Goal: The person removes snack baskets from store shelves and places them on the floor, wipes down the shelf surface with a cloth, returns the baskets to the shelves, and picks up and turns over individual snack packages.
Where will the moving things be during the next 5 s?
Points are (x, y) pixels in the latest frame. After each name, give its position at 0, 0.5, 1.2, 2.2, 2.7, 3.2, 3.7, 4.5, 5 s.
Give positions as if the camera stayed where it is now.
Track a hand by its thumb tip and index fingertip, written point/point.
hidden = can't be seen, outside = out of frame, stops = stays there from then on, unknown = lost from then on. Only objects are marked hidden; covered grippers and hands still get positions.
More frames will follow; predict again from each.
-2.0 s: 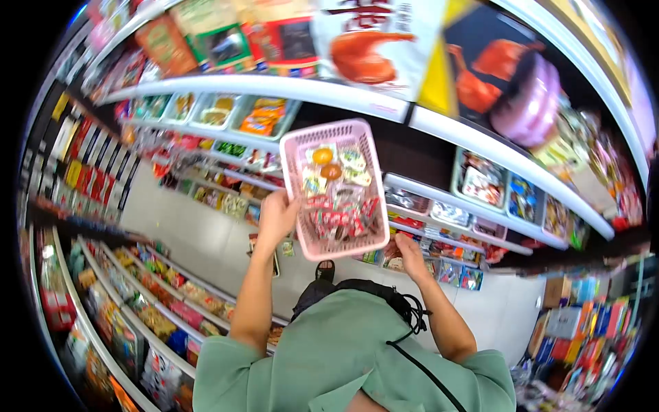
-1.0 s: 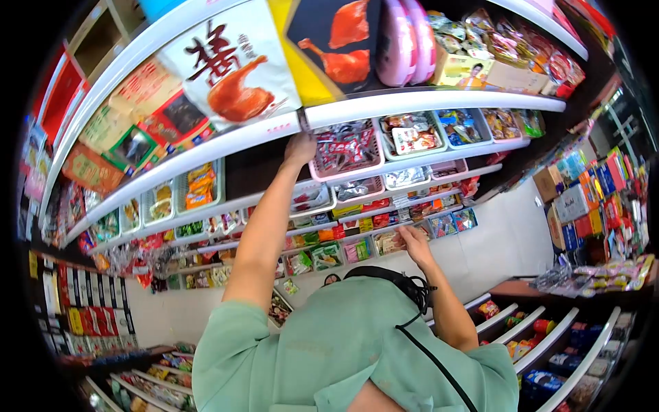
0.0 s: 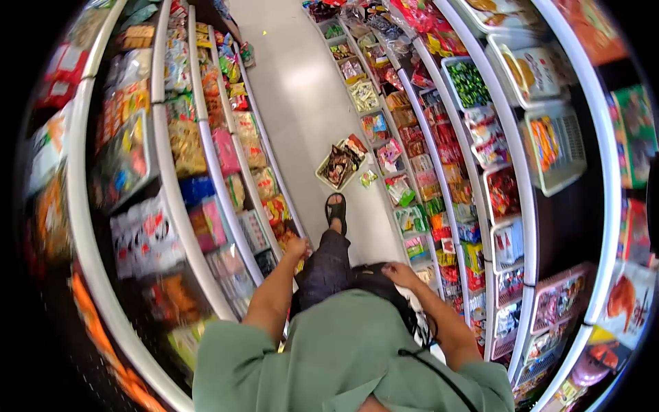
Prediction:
pale green plastic basket of snack pouches: (341, 165) (342, 162) (353, 173) (549, 248) (551, 234) (570, 251) stops
black snack pouch with orange border: (338, 168) (337, 162) (344, 175) (560, 250) (554, 233) (576, 246) (565, 305) (557, 333) (561, 337)
red-brown and cream chicken leg pouch: (354, 145) (352, 139) (369, 136) hidden hidden hidden hidden hidden hidden
left hand: (306, 234)/(309, 239) (321, 167)/(318, 165) (321, 177)/(322, 173) (544, 229)/(538, 221) (557, 212)/(551, 205) (572, 234)/(563, 244) (575, 277)/(568, 294) (571, 299)/(561, 316) (566, 307)/(553, 317)
right hand: (383, 269)/(385, 267) (381, 242)/(394, 228) (386, 251)/(394, 242) (562, 262)/(569, 263) (565, 242)/(571, 240) (564, 266)/(564, 262) (556, 329)/(557, 318) (548, 339)/(551, 332) (550, 343)/(552, 335)

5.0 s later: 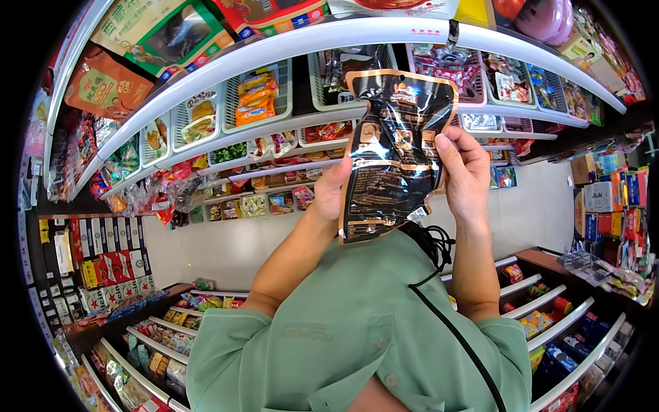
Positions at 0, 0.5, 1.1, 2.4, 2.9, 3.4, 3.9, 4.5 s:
black snack pouch with orange border: (395, 157) (393, 155) (382, 157) (291, 146) (270, 123) (282, 86) (278, 90) (278, 90)
clear and black snack pouch with gold foil back: (350, 62) (350, 62) (350, 62) (357, 74) (413, 69) (470, 137) (448, 204) (405, 194)
left hand: (342, 155)/(393, 141) (336, 146)/(392, 133) (341, 135)/(386, 127) (281, 161)/(281, 147) (256, 125)/(256, 120) (278, 77)/(257, 76) (392, 149)/(409, 132) (404, 160)/(424, 115)
right hand: (441, 139)/(433, 131) (441, 138)/(431, 130) (433, 137)/(434, 125) (363, 31)/(370, 19) (452, 71)/(450, 70) (506, 151)/(499, 147) (486, 191)/(487, 159) (480, 201)/(444, 180)

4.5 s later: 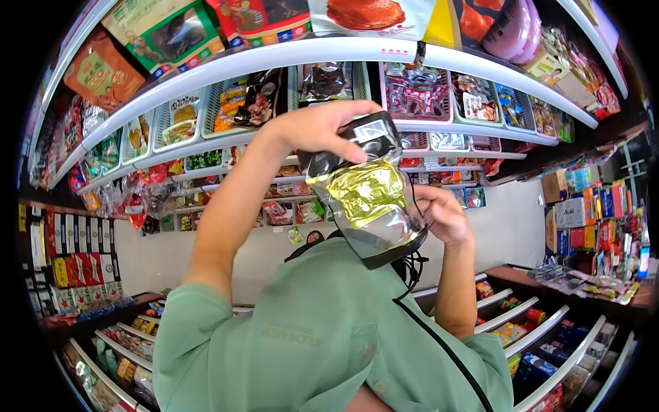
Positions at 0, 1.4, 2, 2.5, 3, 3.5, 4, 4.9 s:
clear and black snack pouch with gold foil back: (366, 192) (367, 175) (364, 177) (369, 171) (358, 163) (341, 171) (334, 79) (347, 79)
left hand: (366, 163)/(387, 125) (338, 79)/(381, 97) (352, 117)/(383, 94) (310, 98)/(321, 76) (296, 129)/(291, 81) (328, 165)/(342, 158) (331, 88)/(325, 83) (342, 99)/(325, 76)
right hand: (439, 203)/(406, 187) (402, 196)/(395, 177) (401, 195)/(393, 173) (401, 196)/(393, 179) (392, 195)/(383, 179) (381, 178)/(368, 172) (408, 153)/(374, 155) (379, 84)/(400, 57)

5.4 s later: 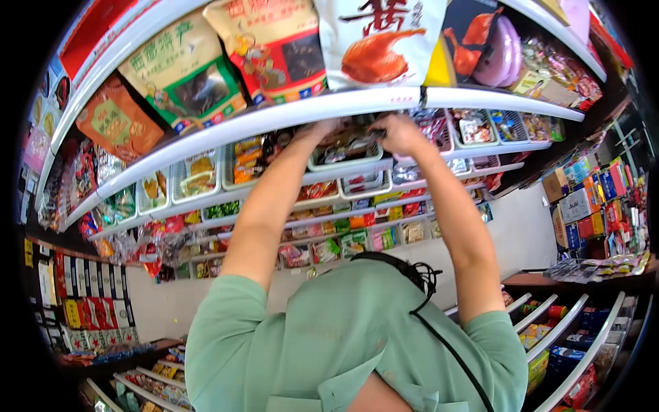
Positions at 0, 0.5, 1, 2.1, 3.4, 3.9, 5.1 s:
clear and black snack pouch with gold foil back: (355, 136) (357, 140) (337, 141) (293, 166) stops
red-brown and cream chicken leg pouch: (310, 145) (297, 169) (282, 198) (277, 232) (262, 230) (266, 236) (270, 241)
left hand: (341, 110)/(342, 108) (341, 100)/(342, 99) (267, 202)/(265, 198) (246, 239)/(248, 222) (222, 247)/(235, 216) (213, 238)/(229, 210) (212, 235)/(229, 210)
right hand: (382, 140)/(374, 130) (391, 149)/(375, 140) (339, 108)/(338, 95) (285, 211)/(277, 203) (306, 180)/(293, 178) (305, 215)/(295, 214) (305, 226)/(295, 222)

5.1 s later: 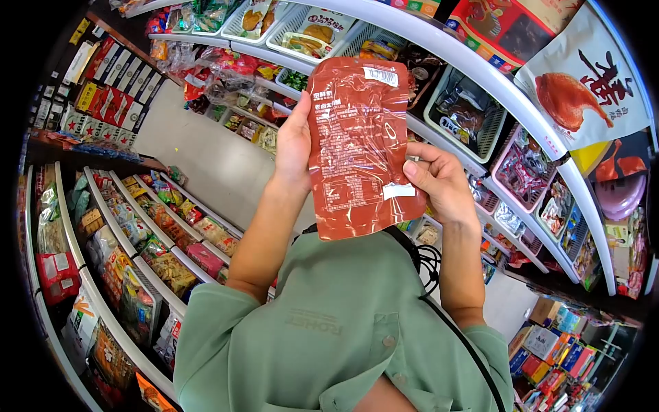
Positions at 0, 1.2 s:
red-brown and cream chicken leg pouch: (361, 148) (348, 154)
left hand: (305, 94)/(345, 85) (276, 80)/(319, 71)
right hand: (407, 165)/(396, 152) (408, 145)/(384, 131)

